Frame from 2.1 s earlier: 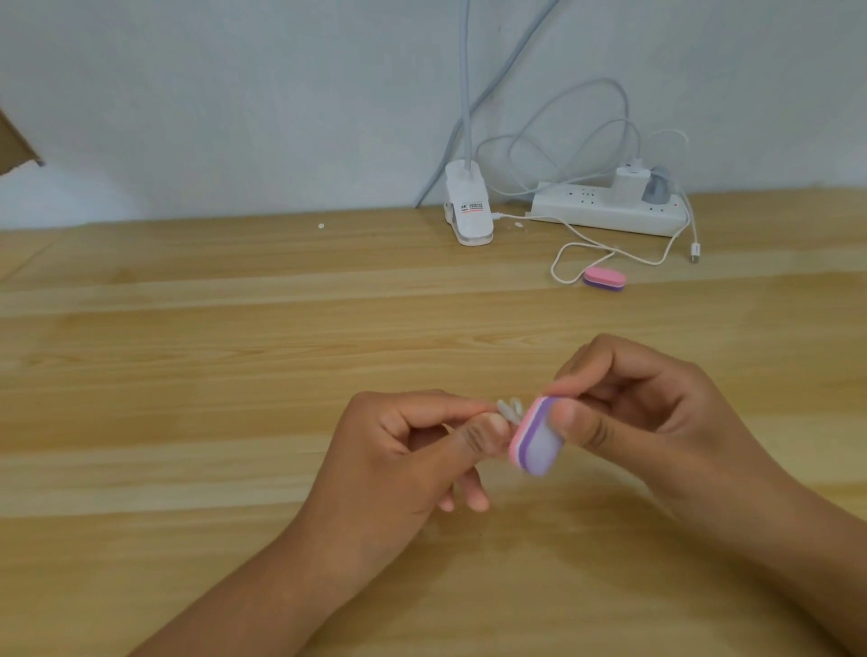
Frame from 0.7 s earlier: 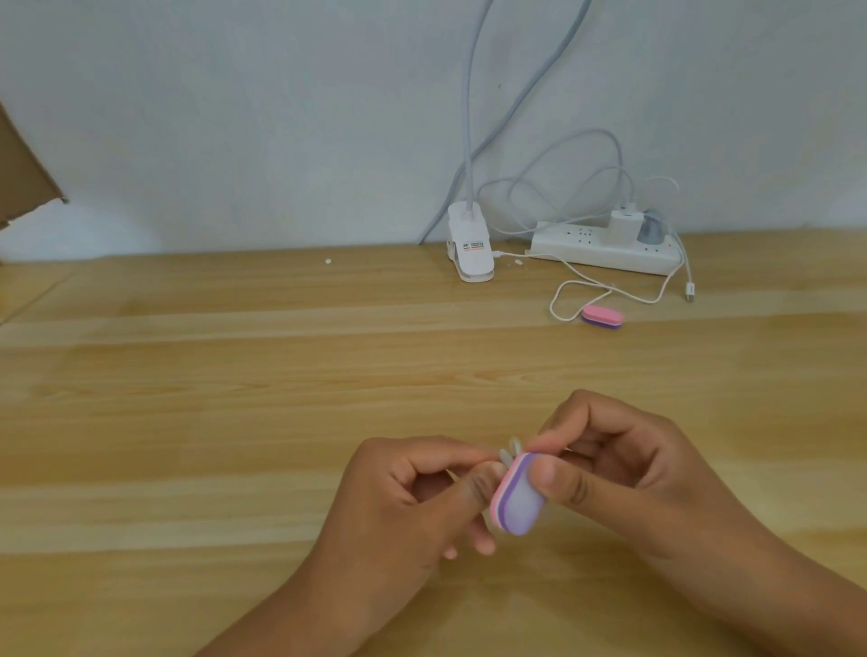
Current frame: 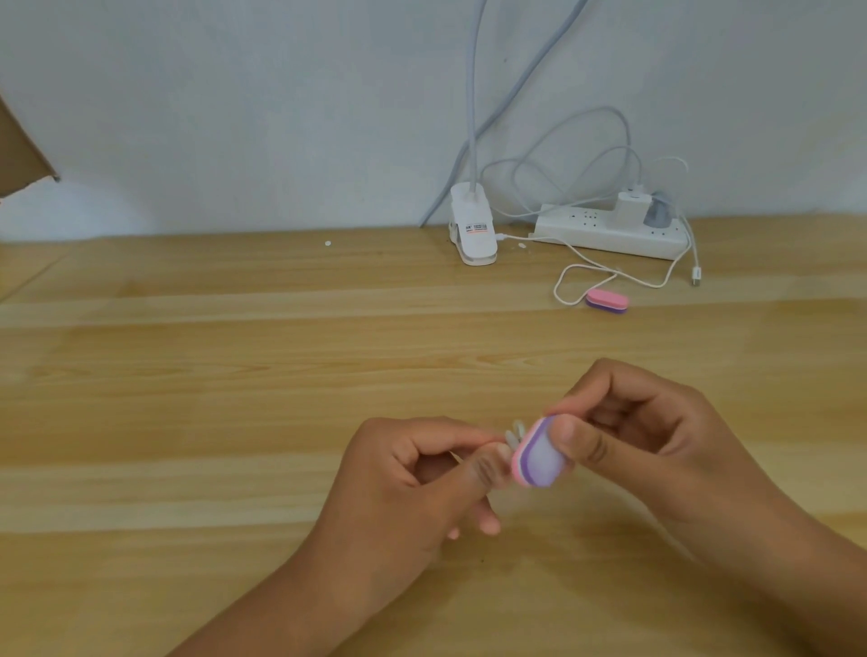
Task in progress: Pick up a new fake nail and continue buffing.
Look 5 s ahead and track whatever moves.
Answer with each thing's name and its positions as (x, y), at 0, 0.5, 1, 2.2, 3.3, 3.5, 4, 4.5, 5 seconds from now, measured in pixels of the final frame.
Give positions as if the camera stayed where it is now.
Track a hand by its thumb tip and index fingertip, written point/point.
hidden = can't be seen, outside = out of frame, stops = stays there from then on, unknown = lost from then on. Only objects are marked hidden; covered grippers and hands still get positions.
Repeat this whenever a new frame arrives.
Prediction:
pink and purple nail buffer: (539, 452) (522, 465) (551, 441) (557, 443) (525, 511) (534, 497) (550, 466) (593, 379) (573, 401)
clear fake nail on metal holder: (511, 440) (518, 454) (526, 468) (515, 442) (513, 470) (514, 470) (514, 477) (463, 408) (469, 436)
left hand: (516, 451)/(529, 452) (537, 469)/(541, 458) (530, 474)/(540, 467) (514, 451)/(531, 455) (520, 469)/(503, 520) (519, 473)/(496, 523) (509, 478)/(484, 523) (476, 412)/(482, 411) (480, 450)/(476, 448)
right hand: (546, 435)/(565, 438) (533, 438)/(564, 450) (573, 422)/(581, 430) (573, 415)/(580, 419) (558, 491)/(555, 467) (563, 480)/(566, 459) (566, 443)/(582, 436) (624, 356)/(617, 358) (593, 377)/(589, 380)

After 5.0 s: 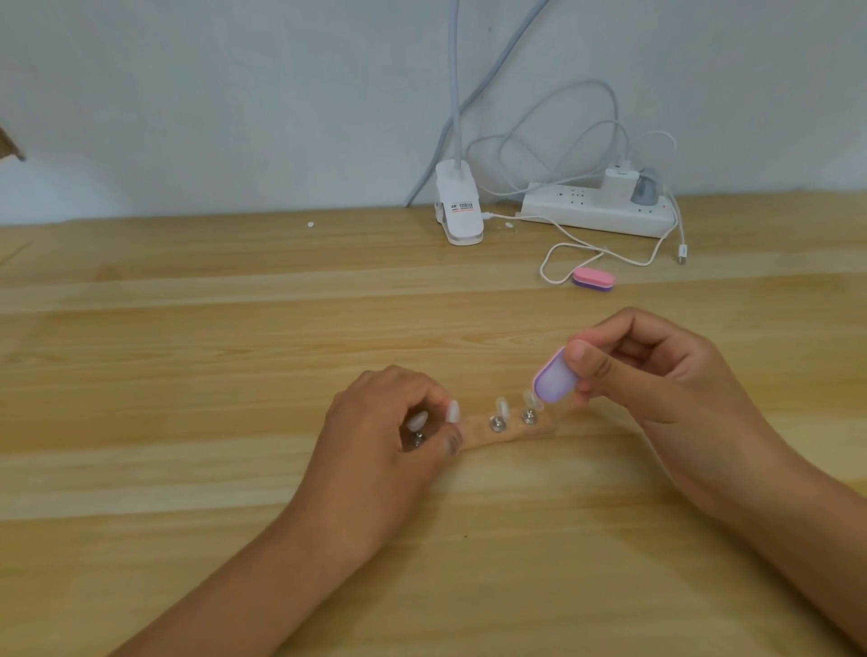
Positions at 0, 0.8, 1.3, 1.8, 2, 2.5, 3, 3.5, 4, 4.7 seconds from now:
pink and purple nail buffer: (555, 377) (537, 408) (538, 406) (545, 389) (522, 417) (515, 424) (531, 405) (501, 445) (508, 433) (523, 419)
clear fake nail on metal holder: (452, 415) hidden hidden hidden hidden hidden hidden hidden hidden (418, 447)
clear fake nail on metal holder: (500, 415) (478, 433) (472, 426) (491, 415) hidden hidden hidden hidden hidden (484, 408)
wooden nail stand base: (477, 431) (459, 448) (490, 452) stops
left hand: (463, 428)/(459, 426) (508, 459)/(502, 433) (489, 431)/(476, 413) (494, 418)/(498, 418) (506, 427)/(535, 414) (509, 428)/(529, 413) (492, 423)/(508, 418) (502, 434)/(514, 424) (509, 435)/(516, 381) (505, 427)/(518, 406)
right hand: (576, 352)/(572, 356) (546, 377)/(546, 388) (545, 377)/(547, 387) (569, 358)/(557, 374) (541, 386)/(538, 395) (524, 397)/(548, 404) (551, 383)/(570, 397) (507, 417)/(548, 426) (516, 408)/(554, 418) (534, 387)/(564, 403)

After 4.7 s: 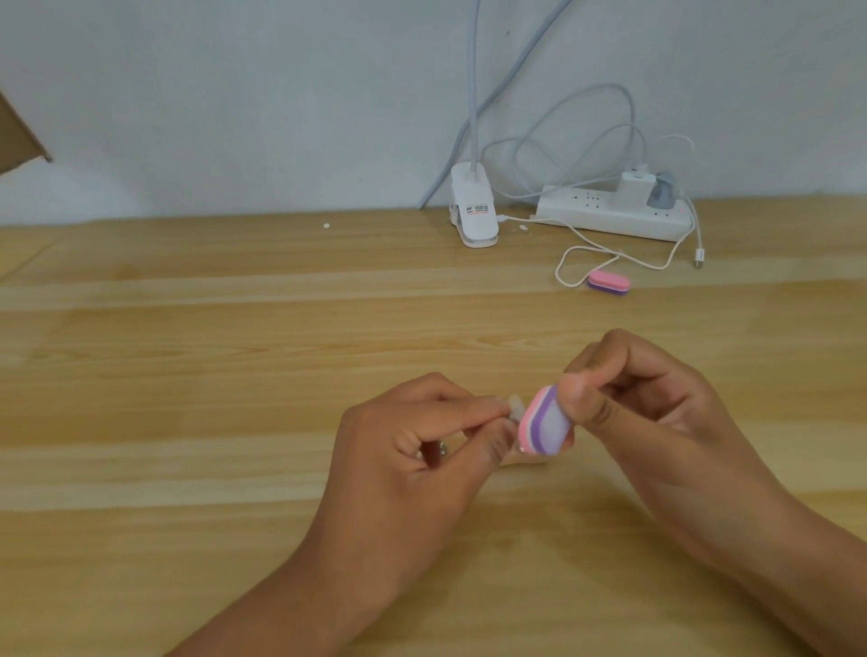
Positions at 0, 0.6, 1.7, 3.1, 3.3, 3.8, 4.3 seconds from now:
pink and purple nail buffer: (545, 421) (548, 416) (528, 432) (600, 346) (564, 355) (527, 403) (557, 384)
left hand: (527, 429)/(540, 408) (519, 425)/(533, 414) (511, 422)/(515, 421) (503, 418)/(522, 402) (515, 422)/(529, 407) (511, 425)/(528, 423) (527, 437)/(521, 427)
right hand: (557, 389)/(585, 406) (563, 396)/(589, 410) (527, 409)/(571, 419) (631, 327)/(625, 339) (617, 361)/(579, 336) (540, 431)/(522, 376) (561, 397)/(564, 361)

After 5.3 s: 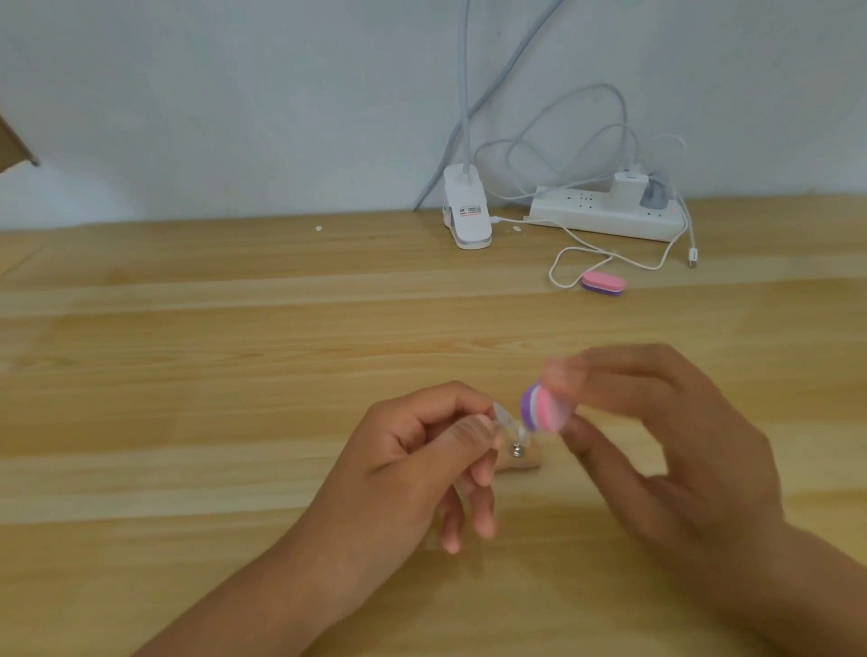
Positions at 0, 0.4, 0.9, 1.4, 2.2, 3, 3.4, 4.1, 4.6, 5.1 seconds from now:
pink and purple nail buffer: (545, 408) (505, 470) (536, 421) (529, 423) (506, 440) (505, 453) (535, 410) (509, 471) (551, 389) (570, 427)
clear fake nail on metal holder: (501, 416) (503, 417) (504, 418) (502, 419) hidden hidden (503, 424) (501, 418) (499, 415) (490, 434)
left hand: (493, 420)/(512, 454) (499, 429)/(530, 460) (498, 423)/(519, 460) (507, 422)/(515, 465) (513, 431)/(532, 440) (492, 414)/(527, 436) (498, 420)/(519, 475) (497, 421)/(503, 477) (487, 412)/(502, 417) (491, 444)/(491, 441)
right hand: (564, 401)/(537, 379) (536, 439)/(490, 438) (554, 399)/(524, 381) (552, 401)/(515, 395) (555, 411)/(509, 387) (539, 421)/(504, 399) (555, 395)/(530, 382) (541, 438)/(510, 403) (584, 373)/(566, 344) (538, 461)/(520, 414)

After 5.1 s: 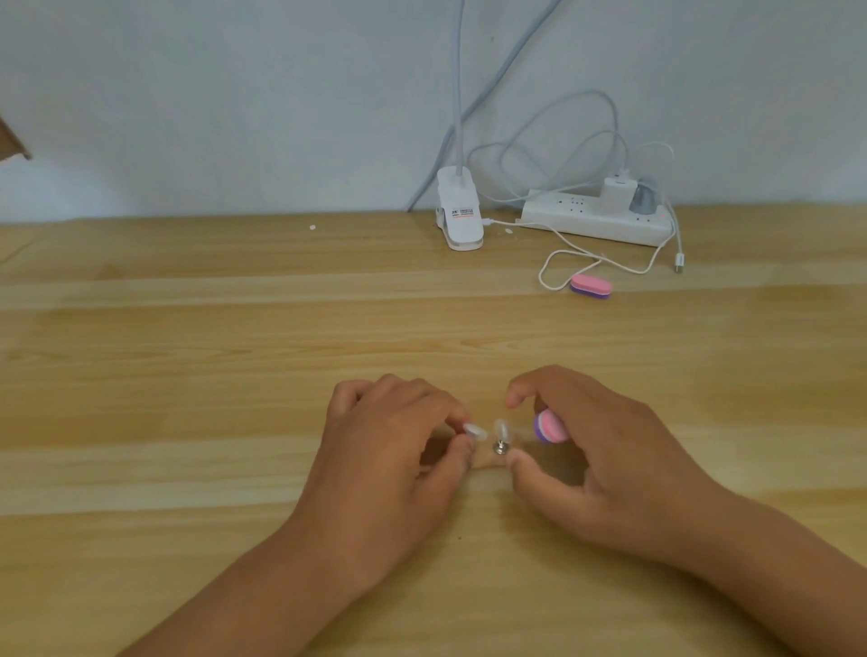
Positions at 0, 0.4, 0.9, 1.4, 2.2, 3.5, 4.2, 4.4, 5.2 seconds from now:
pink and purple nail buffer: (551, 425) (564, 434) (590, 429) (581, 390) (487, 444) (497, 413) (492, 435) (505, 400) (503, 417)
clear fake nail on metal holder: (501, 438) (504, 437) (515, 440) (506, 426) hidden hidden hidden (477, 406) (474, 408)
left hand: (475, 441)/(476, 439) (475, 447)/(475, 444) (482, 450)/(480, 444) (514, 429)/(527, 436) (495, 422)/(507, 436) (491, 412)/(500, 409) (500, 422)/(523, 424) (495, 417)/(515, 427) (474, 411)/(501, 444)
right hand: (520, 458)/(504, 413) (503, 458)/(495, 423) (520, 455)/(506, 425) (549, 432)/(522, 349) (513, 421)/(484, 386) (519, 405)/(500, 367) (526, 411)/(491, 384) (534, 390)/(505, 364) (536, 396)/(512, 368)

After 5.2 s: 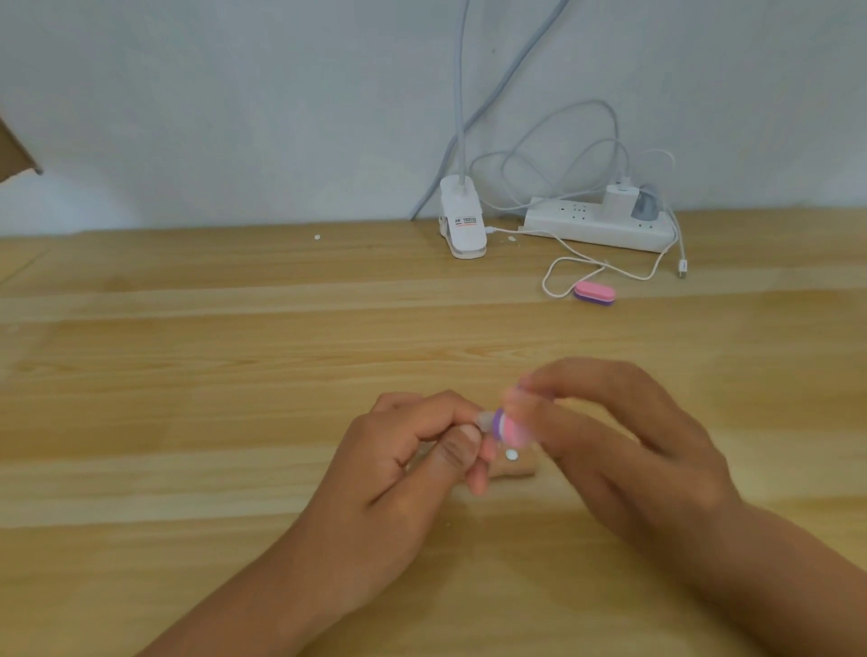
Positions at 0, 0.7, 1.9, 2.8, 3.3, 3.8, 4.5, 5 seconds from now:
pink and purple nail buffer: (511, 427) (508, 416) (487, 452) (489, 463) (515, 417) (508, 426) (484, 464) (486, 453)
left hand: (483, 422)/(510, 455) (497, 428)/(516, 427) (502, 440)/(517, 399) (500, 437)/(519, 411) (502, 432)/(509, 403) (494, 430)/(495, 445) (489, 428)/(501, 409) (490, 423)/(501, 417)
right hand: (543, 405)/(520, 378) (540, 403)/(511, 370) (513, 432)/(483, 409) (519, 447)/(498, 412) (550, 407)/(513, 374) (546, 413)/(505, 395) (527, 435)/(494, 416) (518, 439)/(484, 426)

